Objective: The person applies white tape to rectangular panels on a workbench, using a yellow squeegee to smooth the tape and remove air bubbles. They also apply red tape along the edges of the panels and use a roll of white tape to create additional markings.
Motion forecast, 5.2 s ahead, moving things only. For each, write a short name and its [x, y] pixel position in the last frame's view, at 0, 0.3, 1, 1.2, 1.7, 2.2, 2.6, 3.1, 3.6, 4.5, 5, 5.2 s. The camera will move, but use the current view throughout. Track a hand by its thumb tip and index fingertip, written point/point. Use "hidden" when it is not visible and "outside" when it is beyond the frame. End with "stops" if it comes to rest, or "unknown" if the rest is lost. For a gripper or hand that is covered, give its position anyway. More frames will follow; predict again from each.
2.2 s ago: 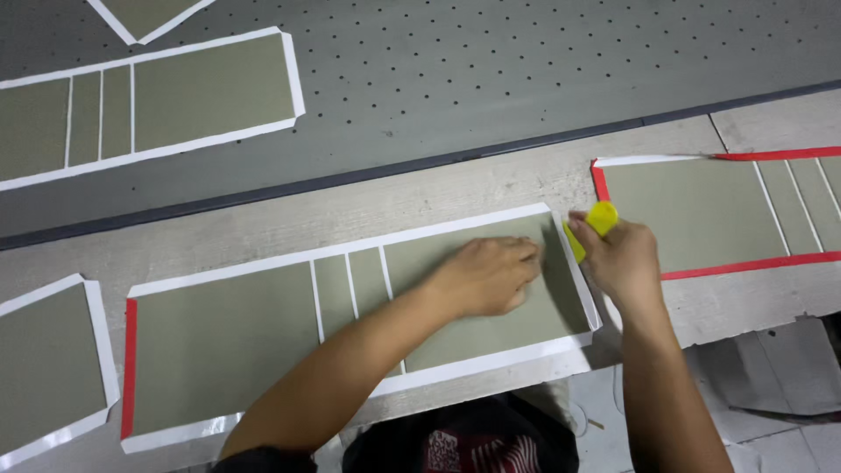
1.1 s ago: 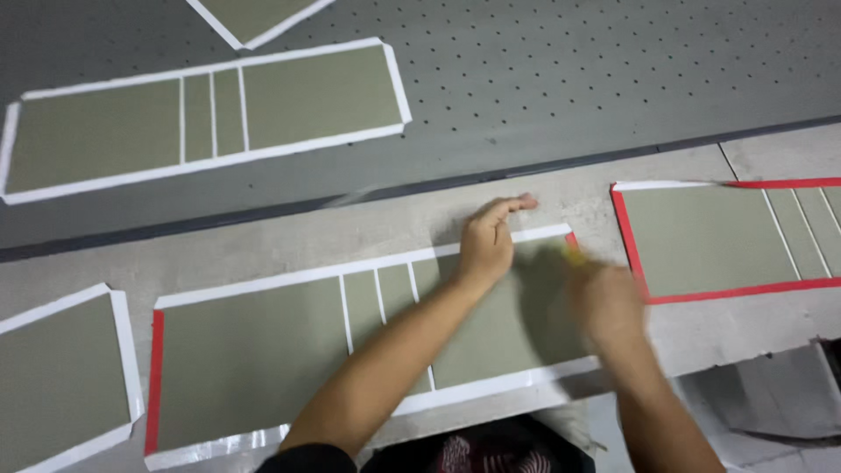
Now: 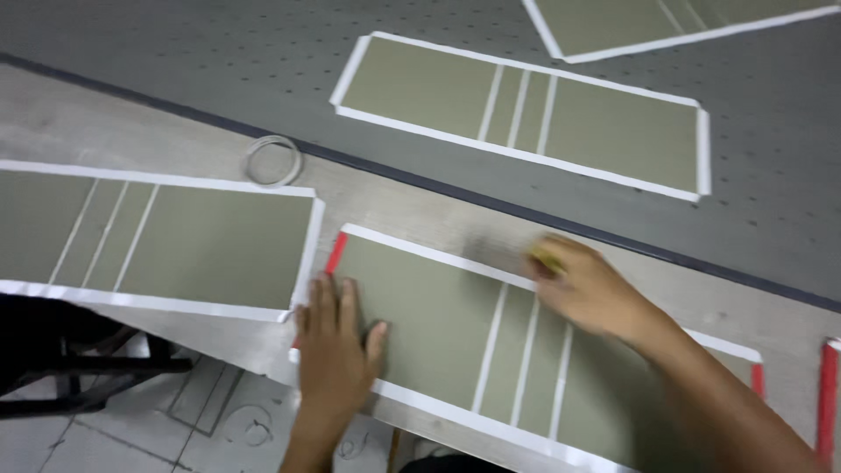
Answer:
yellow squeegee: [547, 260] [476, 209] [439, 245] [406, 247] [478, 198] [529, 215] [506, 216] [548, 233] [537, 300] [489, 322] [459, 259] [478, 312]
grey panel with red edges: [526, 361] [526, 361] [526, 361] [526, 361] [526, 361] [526, 361] [526, 361] [329, 359] [330, 350] [330, 350] [314, 361] [286, 376]
left hand: [382, 324]/[348, 281] [467, 365]/[432, 311] [446, 337]/[427, 302] [418, 336]/[399, 306] [304, 341]/[249, 297] [397, 311]/[381, 247] [420, 311]/[393, 239] [462, 315]/[423, 242] [417, 297]/[433, 267] [428, 285]/[443, 268] [347, 322]/[365, 284] [347, 320]/[364, 287]
right hand: [547, 284]/[535, 281] [466, 224]/[450, 226] [420, 258]/[429, 248] [392, 262]/[402, 244] [466, 223]/[469, 212] [508, 234]/[524, 213] [501, 233]/[515, 200] [526, 237]/[569, 248] [546, 323]/[517, 310] [501, 328]/[470, 313] [502, 308]/[479, 304] [494, 327]/[468, 322]

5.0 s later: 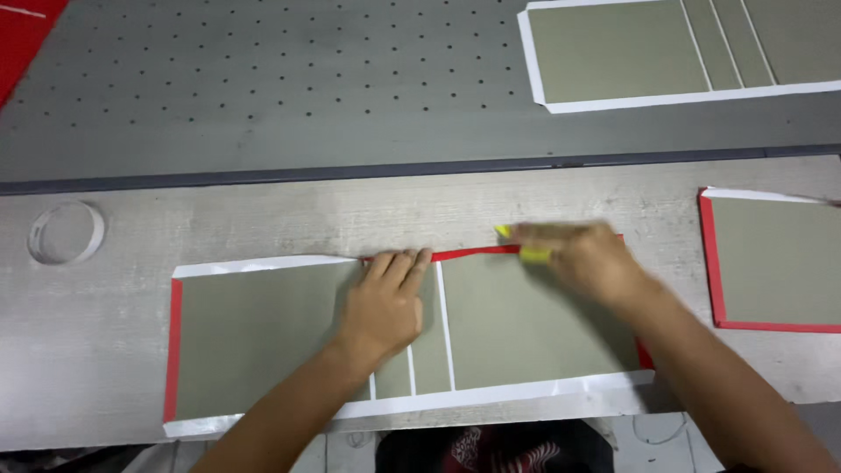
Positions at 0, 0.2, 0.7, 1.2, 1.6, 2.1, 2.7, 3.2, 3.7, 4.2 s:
yellow squeegee: [528, 244] [545, 301] [457, 277] [466, 283] [401, 275] [464, 328] [432, 256] [375, 296] [374, 305] [311, 307]
grey panel with red edges: [409, 330] [390, 341] stops
left hand: [405, 295]/[425, 258] [406, 292]/[425, 261] [402, 284]/[416, 263] [343, 306]/[357, 260] [341, 314]/[354, 269] [388, 296]/[395, 259] [316, 309]/[328, 263] [318, 314]/[324, 267] [296, 312]/[297, 263] [258, 310]/[269, 296]
right hand: [570, 299]/[544, 292] [561, 318]/[533, 310] [472, 296]/[443, 294] [465, 298]/[464, 294] [417, 286]/[401, 282] [474, 335]/[444, 336] [436, 256]/[413, 249] [398, 303]/[360, 305] [395, 317]/[355, 315] [329, 313]/[299, 316]

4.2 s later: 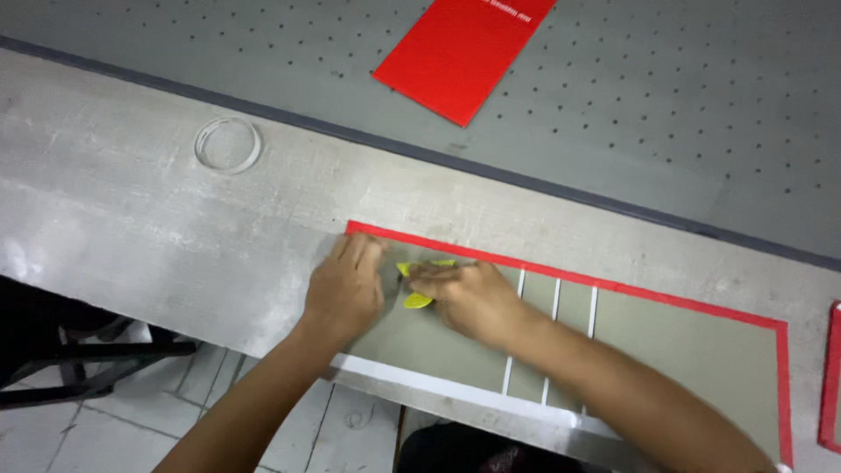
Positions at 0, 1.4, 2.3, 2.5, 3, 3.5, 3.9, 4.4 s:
yellow squeegee: [422, 282] [648, 356] [686, 466] outside [791, 418] [795, 316] [776, 314] [447, 200]
grey panel with red edges: [551, 340] [551, 340] outside outside [558, 330] stops
left hand: [368, 268]/[380, 259] [603, 343]/[589, 246] outside [653, 59]/[617, 53] [342, 377]/[351, 352] [418, 261]/[388, 204] [420, 264]/[391, 206] [423, 300]/[384, 247]
right hand: [438, 294]/[407, 287] [656, 363]/[620, 355] outside outside/[701, 416] [767, 407]/[755, 400] [774, 309]/[812, 322] [763, 310]/[788, 303] [437, 223]/[437, 191]

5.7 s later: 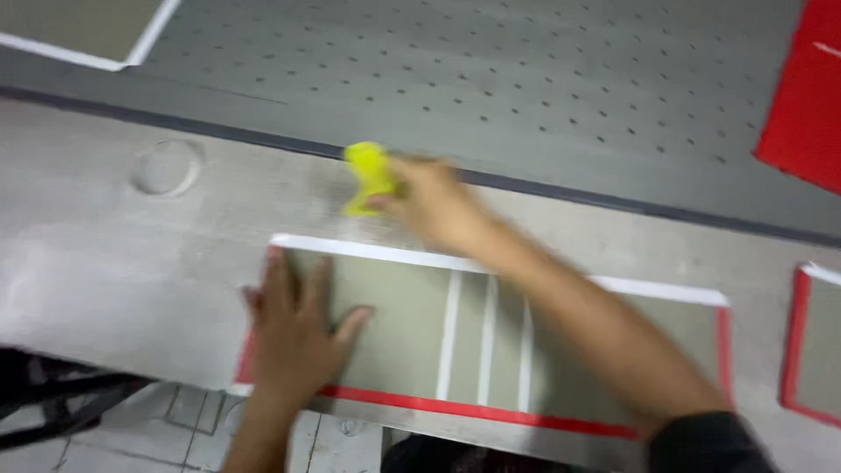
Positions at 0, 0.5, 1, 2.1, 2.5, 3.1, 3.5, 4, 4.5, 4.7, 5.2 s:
yellow squeegee: [369, 180] [746, 265] [693, 316] [635, 357] [634, 323] [552, 305] [564, 348] [514, 309] [453, 274] [457, 318] [413, 257]
grey panel with red edges: [488, 338] [488, 338] [488, 338] [475, 330] [473, 337] [468, 342] stops
left hand: [367, 313]/[323, 260] [613, 331]/[576, 237] [604, 329]/[589, 275] [547, 304]/[567, 284] [494, 306]/[510, 273] [485, 300]/[500, 273] [444, 304]/[462, 253] [401, 309]/[418, 269] [399, 307]/[409, 279] [391, 303]/[413, 269] [329, 305]/[352, 265]
right hand: [369, 207]/[381, 195] [734, 261]/[762, 292] [699, 326]/[677, 314] [660, 376]/[617, 349] [648, 322]/[621, 306] [582, 321]/[572, 321] [582, 358]/[538, 346] [530, 327]/[497, 318] [472, 278]/[437, 267] [478, 326]/[441, 321] [428, 262]/[408, 255]

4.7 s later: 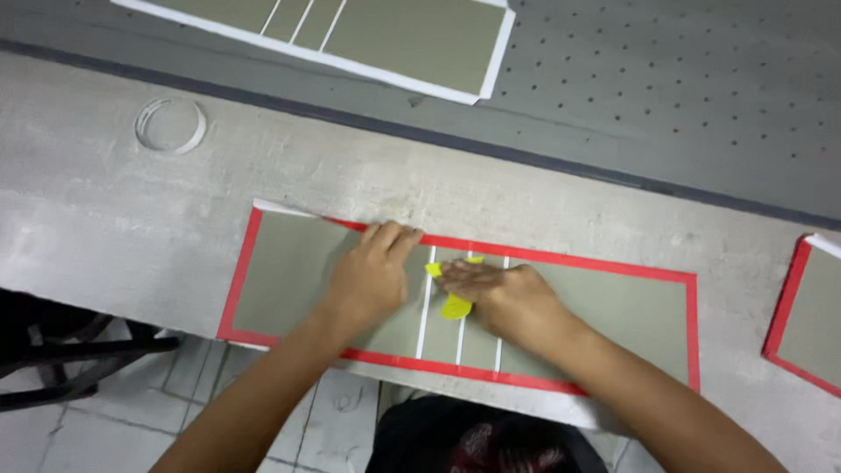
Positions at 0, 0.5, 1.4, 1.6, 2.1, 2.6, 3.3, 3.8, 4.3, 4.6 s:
yellow squeegee: [456, 285] [416, 222] [342, 236] [307, 288] [245, 217] [383, 235] [806, 336] [694, 282] [618, 244] [599, 275]
grey panel with red edges: [812, 315] [812, 315] [812, 315] [812, 315] [812, 315] [812, 315] [812, 315] [812, 315] [716, 210] [709, 234]
left hand: [393, 266]/[417, 236] [332, 264]/[358, 228] [284, 262]/[306, 214] [273, 253]/[294, 227] [256, 274]/[235, 254] [276, 260]/[276, 212] [295, 248]/[269, 208] [286, 385]/[247, 334] [264, 393]/[183, 347] [284, 352]/[216, 297]
right hand: [476, 294]/[441, 287] [434, 228]/[414, 220] [360, 243]/[358, 245] [331, 299]/[330, 301] [286, 225]/[285, 227] [377, 257]/[402, 255] [734, 321]/[749, 330] unknown

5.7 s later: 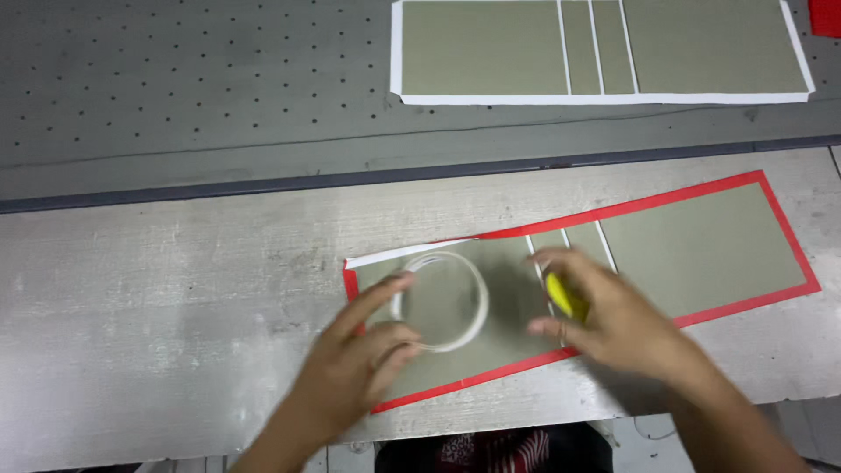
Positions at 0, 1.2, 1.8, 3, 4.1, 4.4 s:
yellow squeegee: [564, 294] hidden [830, 336] stops
roll of white tape: [440, 301] [497, 335] [554, 297] [519, 314] [519, 344] [527, 313]
left hand: [413, 348]/[415, 344] [446, 314]/[469, 316] [510, 360]/[508, 305] [511, 372]/[466, 291] [449, 332]/[490, 282] [479, 368]/[512, 333]

